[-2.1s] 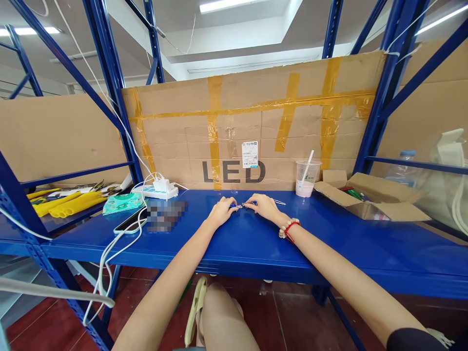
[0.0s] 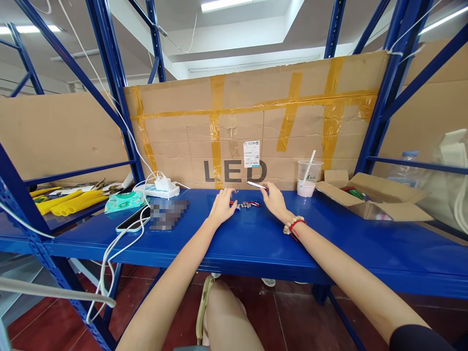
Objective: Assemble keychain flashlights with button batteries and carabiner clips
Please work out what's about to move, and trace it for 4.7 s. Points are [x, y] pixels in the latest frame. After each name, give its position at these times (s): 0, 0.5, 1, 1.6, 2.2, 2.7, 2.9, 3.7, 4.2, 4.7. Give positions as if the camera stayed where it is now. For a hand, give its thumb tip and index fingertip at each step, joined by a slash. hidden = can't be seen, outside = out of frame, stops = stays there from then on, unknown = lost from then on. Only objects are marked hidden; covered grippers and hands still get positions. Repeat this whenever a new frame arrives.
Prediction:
thin white strip of button batteries: [256, 185] [240, 195] [234, 196] [237, 195] [237, 199] hidden hidden hidden [240, 196] [240, 196]
left hand: [236, 201]/[237, 195] [241, 197]/[237, 205] [234, 192]/[230, 204] [235, 194]/[236, 199] [237, 198]/[237, 204] [238, 199]/[237, 204] [239, 200]/[239, 205] [239, 199]/[239, 204] [238, 199]/[240, 200] [241, 202]/[240, 205]
right hand: [262, 189]/[259, 187] [242, 198]/[237, 191] [242, 199]/[235, 193] [241, 199]/[236, 194] [240, 205]/[245, 211] [240, 205]/[242, 210] [240, 206]/[242, 210] [241, 203]/[240, 207] [243, 197]/[240, 201] [242, 194]/[241, 202]

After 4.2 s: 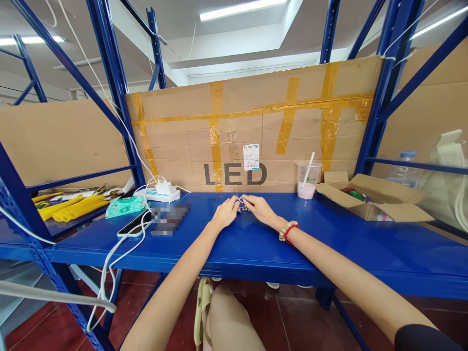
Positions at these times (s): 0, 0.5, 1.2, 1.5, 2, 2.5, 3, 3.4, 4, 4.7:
left hand: [239, 202]/[241, 203] [242, 205]/[242, 208] [241, 205]/[238, 206] [242, 207]/[239, 206] [244, 206]/[242, 210] [243, 206]/[241, 207] [243, 204]/[240, 206] [243, 204]/[241, 208] [241, 202]/[240, 203] [239, 211]/[240, 210]
right hand: [243, 200]/[241, 204] [243, 197]/[242, 205] [261, 198]/[257, 198] [258, 201]/[255, 199] [241, 199]/[243, 208] [240, 200]/[240, 205] [242, 199]/[243, 205] [242, 198]/[243, 204] [248, 192]/[247, 196] [247, 207]/[245, 209]

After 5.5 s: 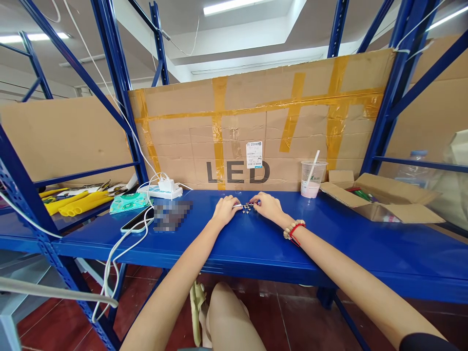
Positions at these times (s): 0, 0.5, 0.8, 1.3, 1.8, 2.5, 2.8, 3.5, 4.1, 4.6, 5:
left hand: [242, 206]/[240, 206] [244, 211]/[238, 213] [242, 208]/[238, 212] [243, 206]/[240, 207] [243, 203]/[239, 203] [241, 202]/[242, 201] [240, 203]/[240, 202] [239, 201]/[239, 201] [238, 195]/[240, 198] [241, 200]/[242, 201] [243, 201]/[243, 201]
right hand: [256, 205]/[251, 203] [245, 208]/[245, 210] [246, 211]/[244, 211] [243, 212]/[242, 212] [246, 208]/[245, 209] [243, 201]/[242, 202] [242, 204]/[243, 202] [246, 212]/[249, 211] [245, 212]/[247, 211] [246, 197]/[245, 196] [243, 197]/[245, 198]

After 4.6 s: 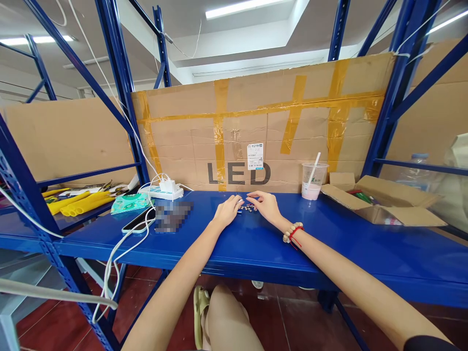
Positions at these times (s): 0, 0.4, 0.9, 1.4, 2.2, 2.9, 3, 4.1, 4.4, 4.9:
right hand: [247, 198]/[246, 198] [244, 198]/[246, 200] [243, 200]/[247, 203] [248, 198]/[248, 201] [249, 211]/[251, 211] [249, 210]/[249, 211] [250, 206]/[248, 207] [253, 204]/[253, 204] [254, 207]/[252, 207] [254, 208]/[251, 208]

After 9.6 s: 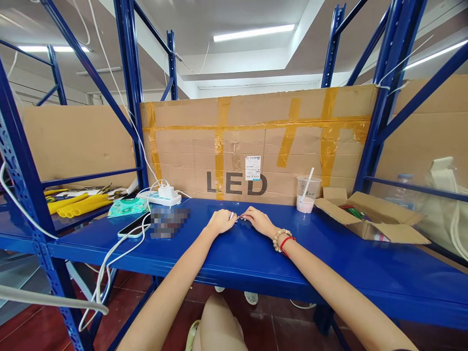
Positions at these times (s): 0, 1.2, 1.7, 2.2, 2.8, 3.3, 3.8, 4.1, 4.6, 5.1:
thin white strip of button batteries: hidden hidden [232, 214] [235, 211] [240, 214] [242, 218] [242, 214] [241, 210] hidden hidden
left hand: [236, 214]/[232, 225] [239, 216]/[233, 225] [241, 216]/[234, 219] [239, 213]/[239, 213] [242, 215]/[243, 216] [242, 220]/[244, 220] [242, 217]/[243, 219] [241, 214]/[246, 210] [240, 214]/[243, 211] [240, 215]/[241, 213]
right hand: [244, 215]/[239, 219] [243, 218]/[244, 220] [245, 218]/[244, 220] [244, 207]/[243, 208] [244, 213]/[245, 215] [245, 219]/[247, 225] [242, 214]/[247, 225] [242, 210]/[247, 220] [244, 209]/[246, 212] [245, 211]/[243, 211]

